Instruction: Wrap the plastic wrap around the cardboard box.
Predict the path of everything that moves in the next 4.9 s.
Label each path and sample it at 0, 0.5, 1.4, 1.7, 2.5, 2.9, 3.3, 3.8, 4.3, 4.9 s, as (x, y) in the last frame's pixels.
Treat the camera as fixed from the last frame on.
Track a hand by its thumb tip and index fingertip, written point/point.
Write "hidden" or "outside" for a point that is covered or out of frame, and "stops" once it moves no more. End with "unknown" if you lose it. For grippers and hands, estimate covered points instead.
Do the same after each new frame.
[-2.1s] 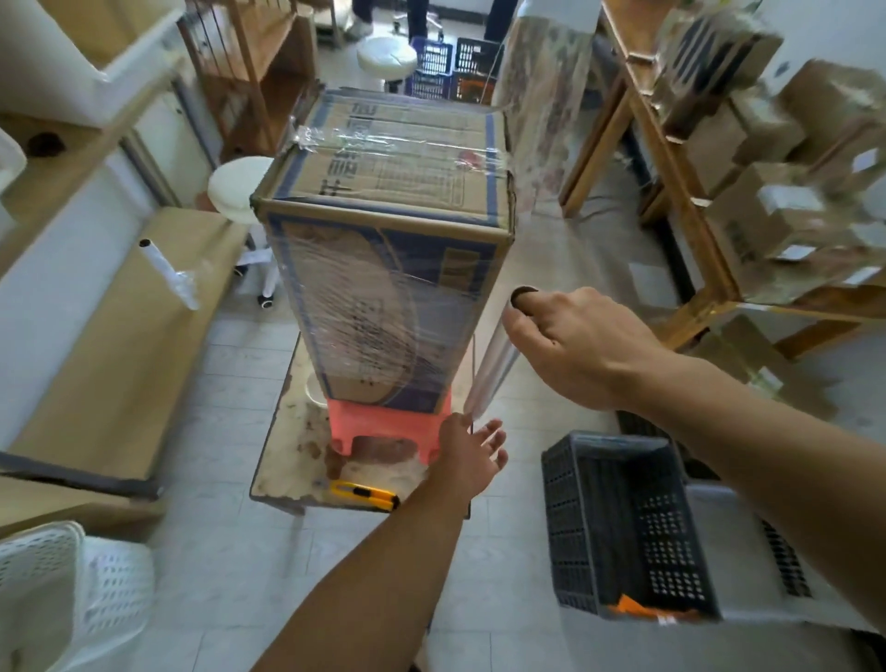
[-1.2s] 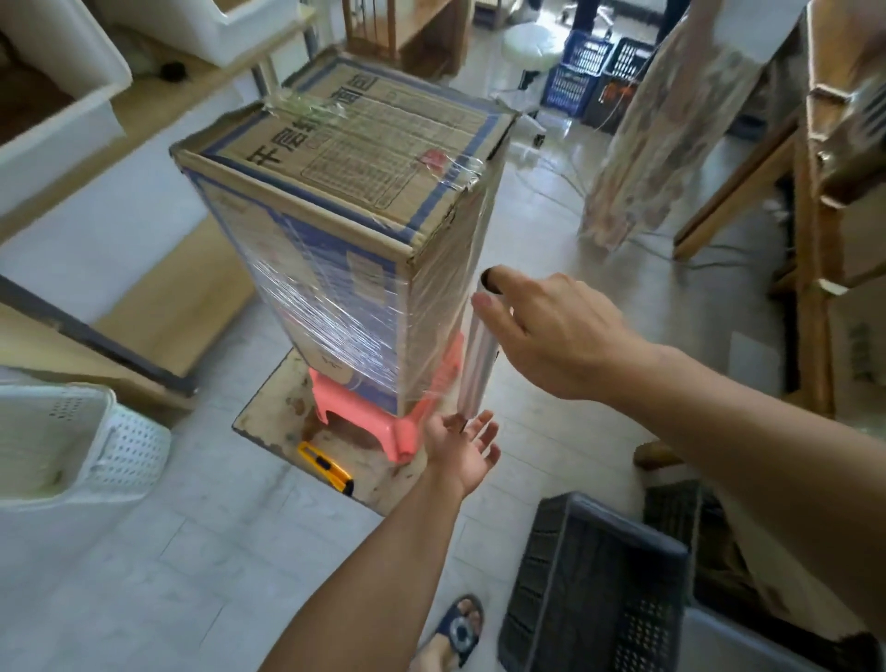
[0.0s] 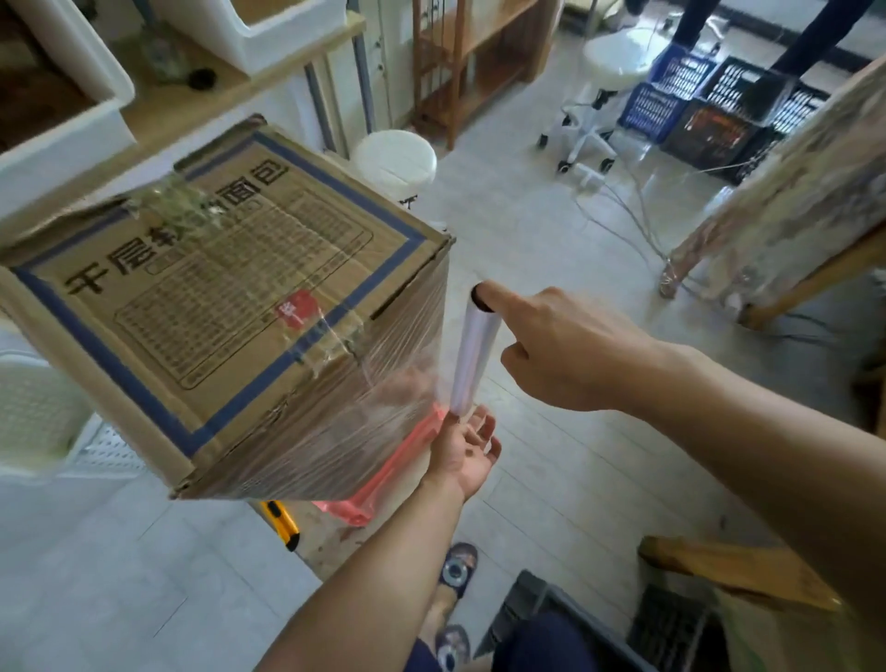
roll of clear plastic wrap: (472, 353) (455, 318) (418, 262) (392, 245) (311, 230) (269, 246) (234, 267) (201, 304) (179, 375) (161, 428)
left hand: (472, 431)/(484, 413) (477, 397)/(475, 379) (468, 328)/(437, 317) (439, 294)/(420, 282) (375, 255)/(350, 271) (335, 269)/(319, 269) (289, 286)/(269, 288) (265, 305)/(237, 315) (234, 349)/(210, 374) (199, 399)/(189, 426)
right hand: (518, 326)/(476, 290) (500, 272)/(457, 253) (445, 191)/(397, 192) (409, 169)/(361, 177) (300, 149)/(266, 172) (244, 170)/(207, 197) (193, 189)/(168, 221) (119, 225)/(130, 268) (69, 322)/(104, 363) (24, 411)/(80, 424)

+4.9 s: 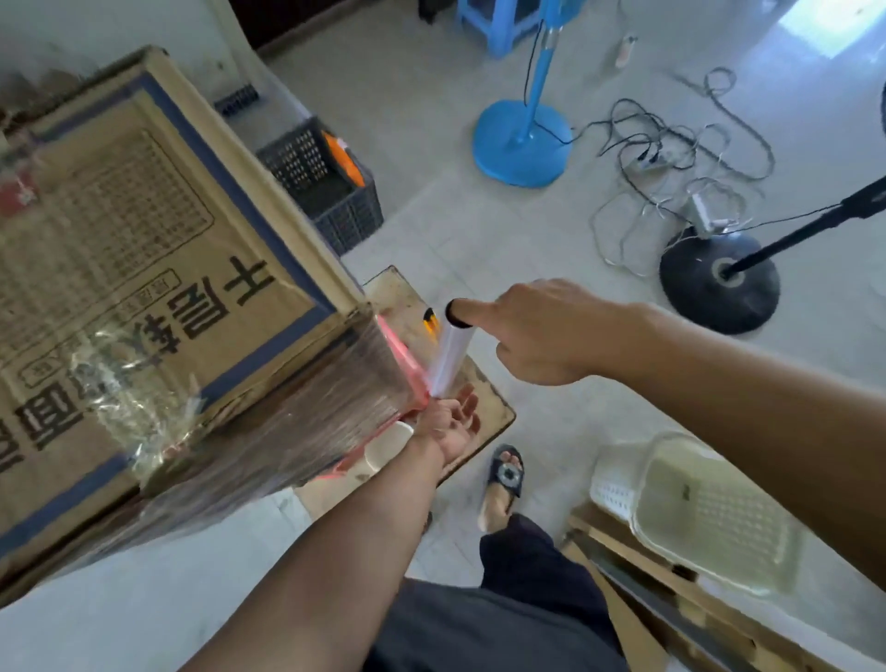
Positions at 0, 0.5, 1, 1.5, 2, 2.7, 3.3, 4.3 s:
roll of clear plastic wrap: (448, 353) (437, 315) (406, 276) (371, 241) (304, 228) (231, 233) (157, 319) (119, 493)
left hand: (463, 421)/(469, 391) (472, 384)/(466, 353) (463, 324)/(438, 293) (441, 274)/(402, 268) (379, 243)/(346, 245) (291, 234)/(263, 249) (228, 302)/(200, 320) (137, 451)/(180, 487)
right hand: (497, 325)/(449, 306) (475, 252)/(402, 250) (426, 206)/(366, 226) (370, 147)/(321, 196) (276, 132)/(251, 180) (141, 143)/(158, 197) outside/(47, 325) outside/(52, 540)

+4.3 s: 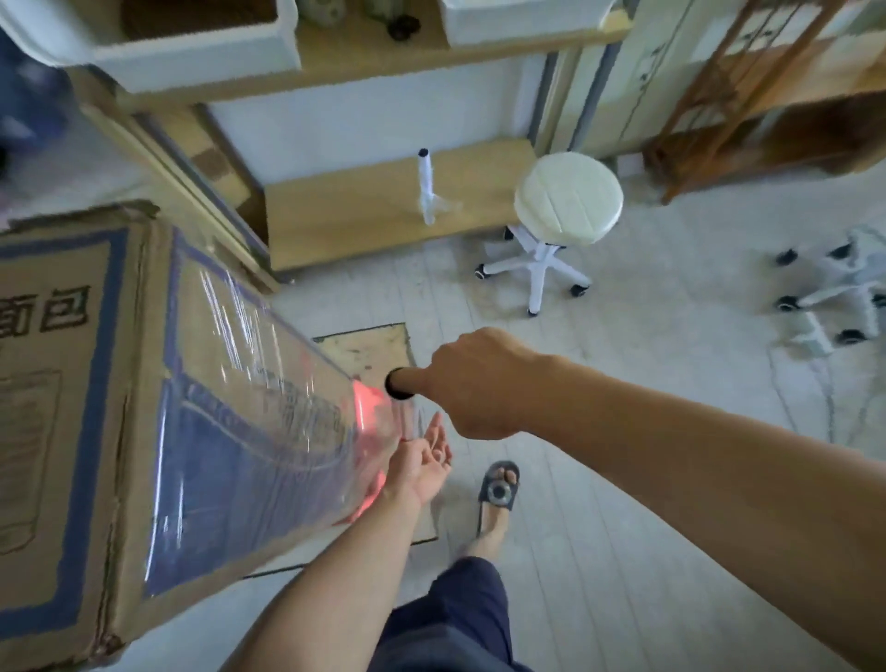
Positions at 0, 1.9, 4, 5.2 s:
roll of clear plastic wrap: (407, 412) (193, 328) (64, 515) (45, 539)
left hand: (436, 467)/(429, 420) (262, 303)/(242, 329) (90, 491)/(122, 525) (74, 532)/(124, 545)
right hand: (446, 372)/(372, 359) (67, 277)/(79, 329) outside outside

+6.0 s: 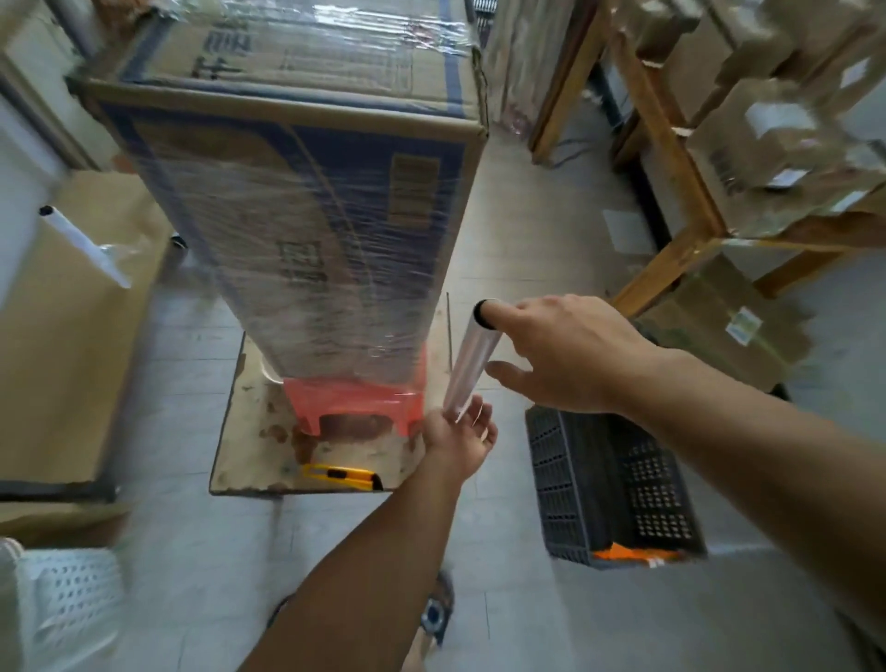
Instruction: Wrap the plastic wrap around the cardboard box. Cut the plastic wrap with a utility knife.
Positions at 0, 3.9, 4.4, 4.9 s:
roll of clear plastic wrap: (471, 362) (509, 323) (523, 314) (526, 313)
yellow utility knife: (342, 477) (483, 381) (497, 344) (488, 334)
left hand: (454, 419)/(466, 406) (543, 306)/(526, 286) (564, 302)/(538, 286) (563, 297)/(530, 282)
right hand: (478, 362)/(472, 315) (494, 423)/(490, 414) (509, 371)/(507, 366) (506, 352)/(512, 345)

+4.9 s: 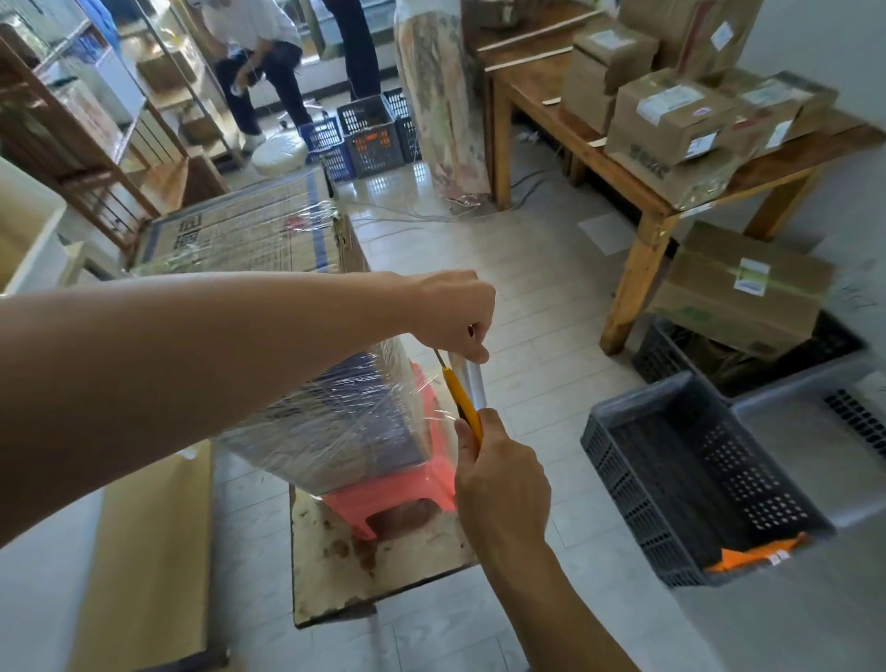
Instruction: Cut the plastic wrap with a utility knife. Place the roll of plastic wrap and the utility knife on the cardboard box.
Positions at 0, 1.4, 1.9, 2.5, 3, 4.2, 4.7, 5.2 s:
roll of clear plastic wrap: (469, 374) (471, 380) (471, 379) (497, 356) (512, 292) (275, 225) (271, 222) (240, 220)
yellow utility knife: (461, 398) (469, 437) (460, 429) (479, 466) (483, 463) (444, 347) (435, 363) (448, 315)
left hand: (493, 350)/(464, 347) (497, 338)/(476, 331) (498, 330)/(477, 325) (504, 303)/(485, 301) (482, 237)/(468, 213) (63, 262)/(59, 217) (64, 260)/(54, 208) (117, 252)/(156, 210)
right hand: (452, 418)/(468, 405) (473, 472)/(483, 448) (479, 465)/(482, 435) (485, 488)/(489, 480) (478, 482)/(474, 486) (423, 380)/(434, 399) (414, 395)/(421, 418) (454, 348)/(450, 372)

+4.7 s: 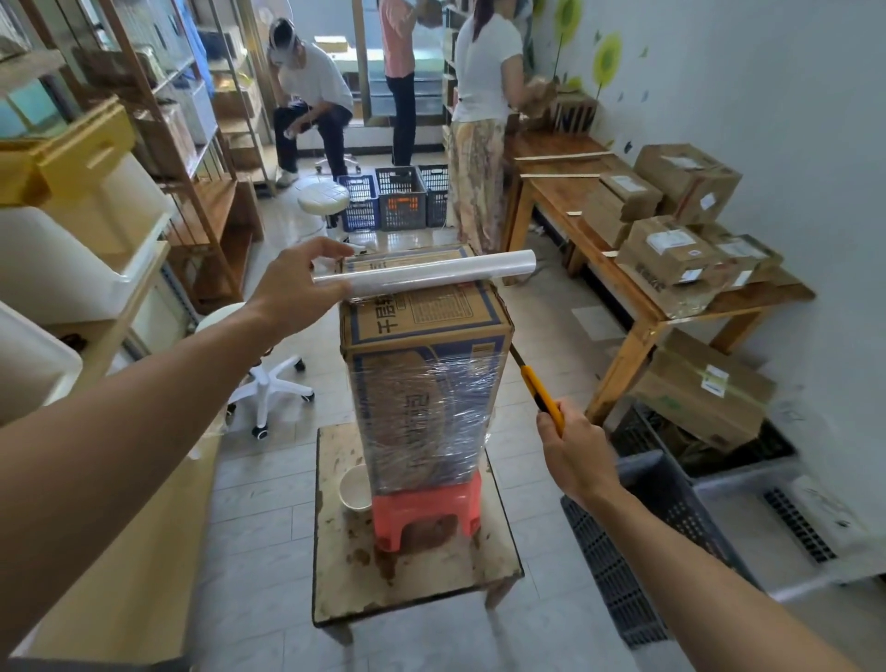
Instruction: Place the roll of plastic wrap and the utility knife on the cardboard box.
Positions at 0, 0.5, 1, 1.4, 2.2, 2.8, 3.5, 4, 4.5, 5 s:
yellow utility knife: (540, 392) (567, 361) (432, 308) (452, 315) (434, 315) stops
left hand: (352, 282)/(352, 250) (438, 291)/(453, 272) (367, 313)/(383, 290) (462, 324)/(469, 311) (525, 357)/(518, 363) (499, 403)/(493, 402) (510, 387)/(494, 378) (501, 370)/(505, 377) (493, 370)/(490, 375) (493, 369)/(490, 364)
right hand: (540, 408)/(540, 425) (590, 380)/(578, 395) (467, 300)/(459, 287) (505, 299)/(497, 290) (511, 430)/(490, 405) (493, 454)/(493, 455) (491, 447)/(486, 454) (493, 454)/(487, 449) (475, 434)/(477, 433) (478, 440)/(471, 438)

